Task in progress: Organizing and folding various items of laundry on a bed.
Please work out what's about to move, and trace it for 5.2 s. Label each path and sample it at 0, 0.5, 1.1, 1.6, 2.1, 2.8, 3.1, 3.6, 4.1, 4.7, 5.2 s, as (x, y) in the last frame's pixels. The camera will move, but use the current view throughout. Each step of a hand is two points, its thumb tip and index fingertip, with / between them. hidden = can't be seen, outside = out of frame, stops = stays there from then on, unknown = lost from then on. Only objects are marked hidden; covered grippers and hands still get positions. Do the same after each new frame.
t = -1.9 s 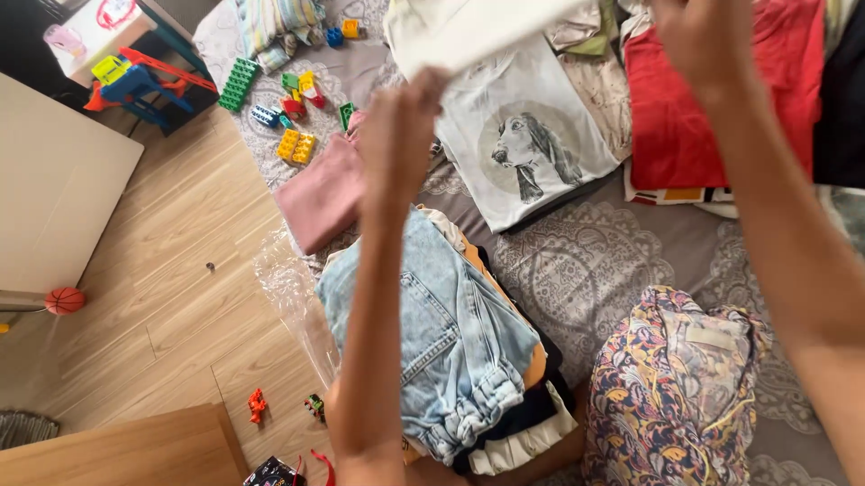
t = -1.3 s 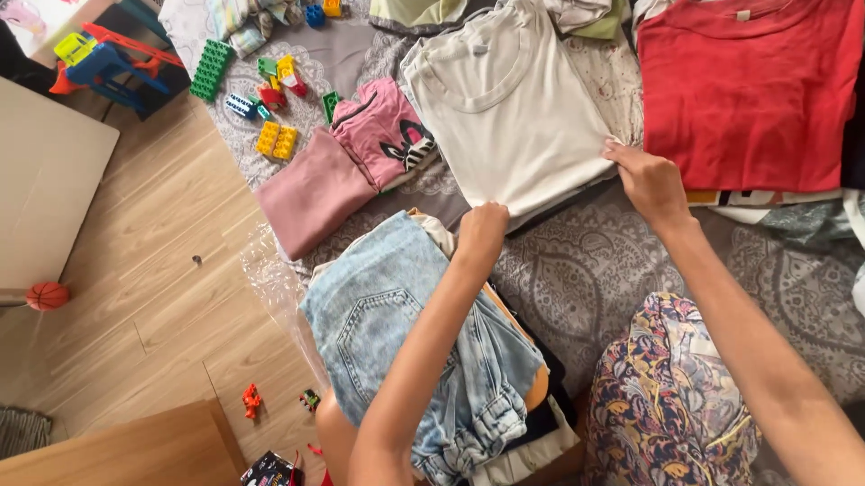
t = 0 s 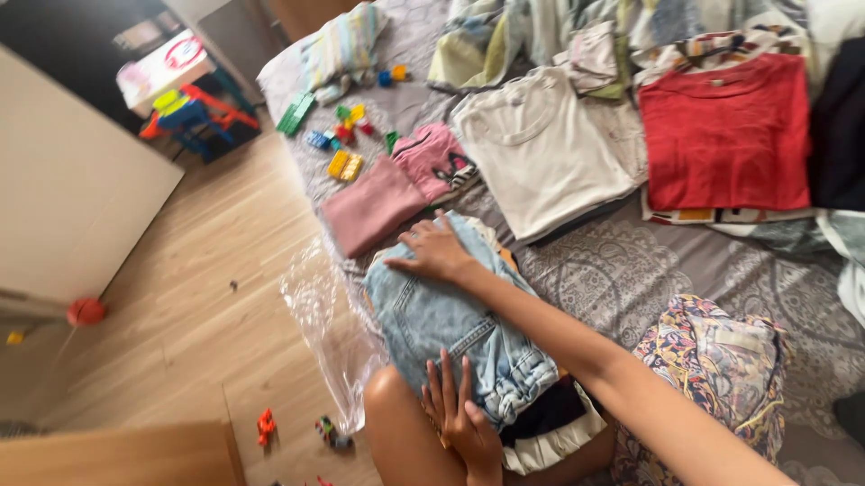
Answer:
light blue denim shorts: (457, 324) (454, 314) (469, 321) (607, 238) outside outside (764, 198) stops
pair of grey socks: hidden hidden hidden hidden (483, 312) (483, 312) (483, 312) (483, 312) (482, 305) (498, 296) (502, 270)
left hand: (467, 400)/(466, 358) (461, 407)/(464, 363) (465, 398)/(461, 358) (488, 416)/(463, 386) (496, 377)/(475, 346) (496, 375)/(475, 343) (512, 375)/(485, 342) (501, 403)/(485, 364) (495, 397)/(484, 366) (509, 323)/(474, 307) (510, 312)/(470, 294)
right hand: (387, 264)/(401, 233) (380, 271)/(406, 232) (411, 293)/(413, 252) (557, 183)/(543, 168) outside outside (818, 241)/(833, 235) (568, 331)/(570, 297) (533, 332)/(521, 316) (533, 276)/(527, 268) (538, 213)/(536, 207)

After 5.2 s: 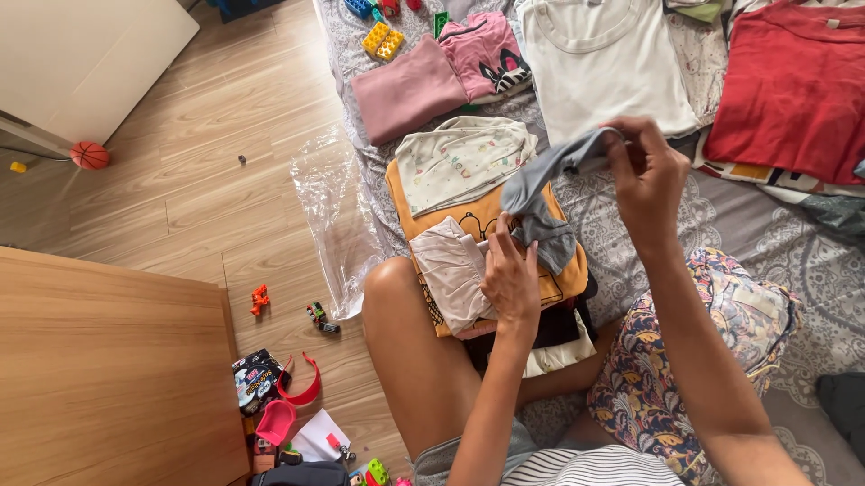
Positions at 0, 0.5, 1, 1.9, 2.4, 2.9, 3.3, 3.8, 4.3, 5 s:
pair of grey socks: (543, 196) (527, 213) (529, 216) (555, 242) (557, 243) (582, 296) (621, 339) (611, 317) (659, 275) outside
left hand: (536, 243)/(501, 216) (536, 250)/(523, 249) (545, 253)/(536, 250) (562, 276)/(563, 270) (565, 283)/(569, 277) (535, 272)/(539, 260) (589, 307)/(601, 290) (587, 306)/(606, 307) (580, 295)/(575, 267) (477, 299)/(464, 270)
right hand: (605, 136)/(604, 128) (554, 281)/(558, 264) (557, 263)/(560, 250) (585, 271)/(590, 257) (584, 288)/(592, 268) (619, 290)/(597, 286) (654, 299)/(620, 319) (631, 294)/(617, 282) (669, 249)/(646, 245) (714, 24)/outside

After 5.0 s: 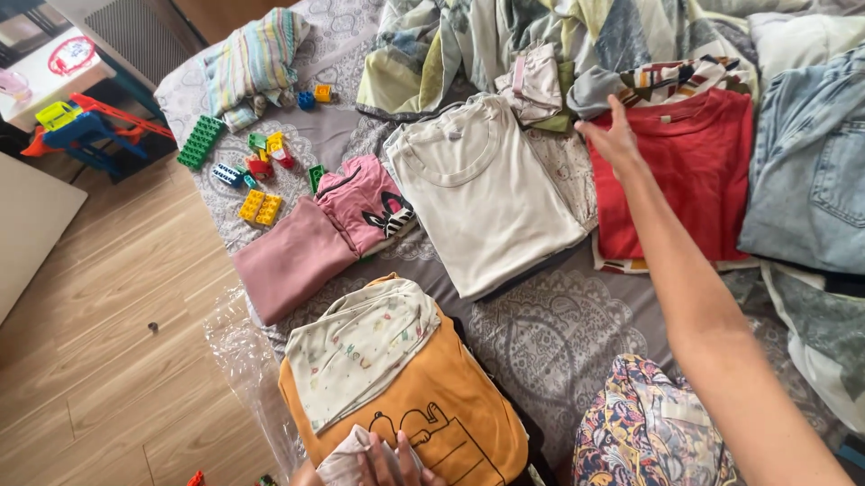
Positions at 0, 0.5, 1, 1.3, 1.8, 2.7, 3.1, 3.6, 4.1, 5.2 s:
small pale pink garment: (354, 462) (364, 467) outside outside (538, 340) (536, 77) (538, 99) stops
cream patterned baby pants: (359, 348) (359, 348) (359, 348) (359, 348) (359, 348) (359, 348) (378, 330) (366, 357) hidden (411, 355)
pink zebra-print shirt: (365, 203) (365, 203) (365, 203) (365, 203) (365, 203) (365, 203) (365, 203) (365, 203) (365, 203) (348, 221)
left hand: (420, 467)/(399, 435) (440, 448)/(415, 416) (403, 480)/(364, 462) outside/(386, 460) (445, 431)/(420, 403) (448, 450)/(431, 420) (453, 446)/(436, 412) (441, 466)/(423, 436) unknown
right hand: (576, 125)/(614, 94) (504, 288)/(507, 249) (436, 463)/(431, 409) (439, 476)/(445, 426) (551, 309)/(557, 282) (540, 128)/(537, 96) (394, 396)/(361, 339) (385, 383)/(356, 356) (428, 278)/(422, 263) (400, 273)/(393, 250)

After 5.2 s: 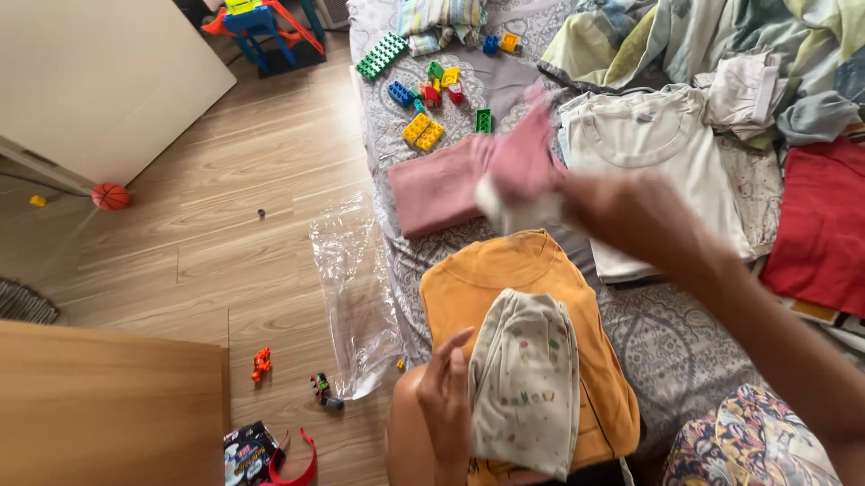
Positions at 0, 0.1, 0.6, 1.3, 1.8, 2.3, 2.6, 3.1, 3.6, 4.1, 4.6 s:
pink zebra-print shirt: (520, 155) (512, 262) (504, 353) (552, 354) (558, 91) (533, 163) stops
cream patterned baby top: (514, 208) (523, 230) (567, 336) (502, 392) (502, 392) (502, 392) (526, 389) (519, 359) (523, 397) (515, 378) (516, 371)
left hand: (458, 355)/(465, 335) (449, 359)/(466, 354) (483, 407)/(459, 409) (472, 313)/(479, 340) (515, 126)/(511, 145) (486, 244)/(485, 236) (490, 345)/(481, 328) (482, 392)/(474, 385) outside (524, 480)/(504, 471) (526, 472)/(502, 454)
right hand: (560, 219)/(559, 196) (554, 327)/(535, 296) (531, 429)/(510, 374) (626, 306)/(625, 277) (607, 115)/(605, 96) (593, 258)/(589, 236) (570, 347)/(575, 315) (590, 376)/(603, 366) outside/(635, 450) (574, 448)/(612, 409) (579, 442)/(610, 408)

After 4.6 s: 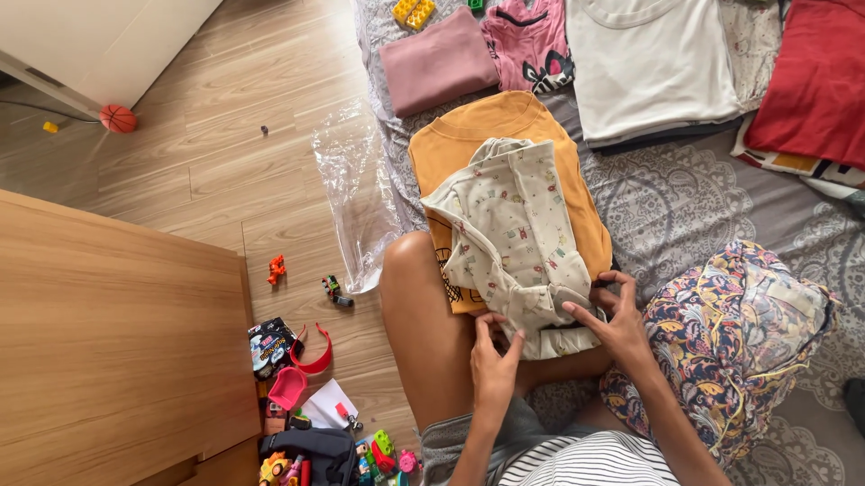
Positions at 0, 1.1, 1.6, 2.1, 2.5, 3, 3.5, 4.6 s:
cream patterned baby pants: (500, 149) (500, 149) (504, 222) (332, 278) (271, 226) (487, 185) (467, 70) (513, 189)
cream patterned baby top: (511, 240) (597, 212) (615, 101) (524, 141) (516, 243) (539, 265) (518, 239) (533, 272)
left hand: (520, 333)/(499, 320) (516, 294)/(511, 249) (473, 269)/(489, 244) (285, 285)/(277, 275) (252, 218)/(248, 220) (496, 251)/(516, 222) (446, 71)/(445, 60) (485, 248)/(511, 236)
right hand: (570, 307)/(601, 280) (620, 200)/(612, 171) (634, 68)/(628, 32) (560, 170)/(541, 144) (550, 301)/(547, 294) (549, 302)/(542, 294) (546, 301)/(540, 291) (559, 295)/(545, 301)

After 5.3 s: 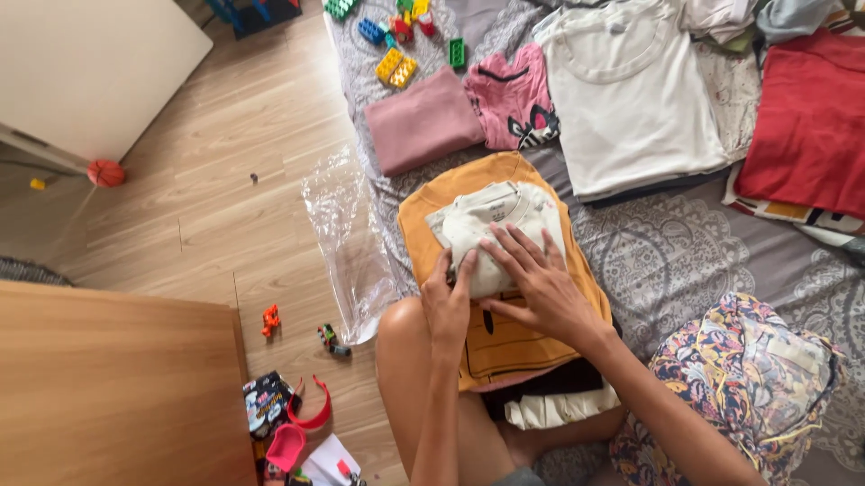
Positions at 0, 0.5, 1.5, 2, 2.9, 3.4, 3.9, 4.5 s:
cream patterned baby top: (497, 232) (505, 228) (509, 89) (521, 100) stops
orange Snoopy T-shirt: (500, 304) (500, 304) (500, 304) (500, 304) (491, 250) (686, 355) outside (617, 104)
left hand: (475, 260)/(460, 251) (455, 230)/(437, 217) (490, 260)/(475, 223) (497, 281)/(478, 244) (443, 342)/(442, 305) (483, 284)/(503, 254) (590, 36)/(601, 12) (568, 208)/(581, 186)
right hand: (486, 303)/(481, 242) (522, 252)/(505, 217) (526, 138)/(508, 103) (521, 346)/(521, 280) (606, 283)/(592, 259) outside unknown

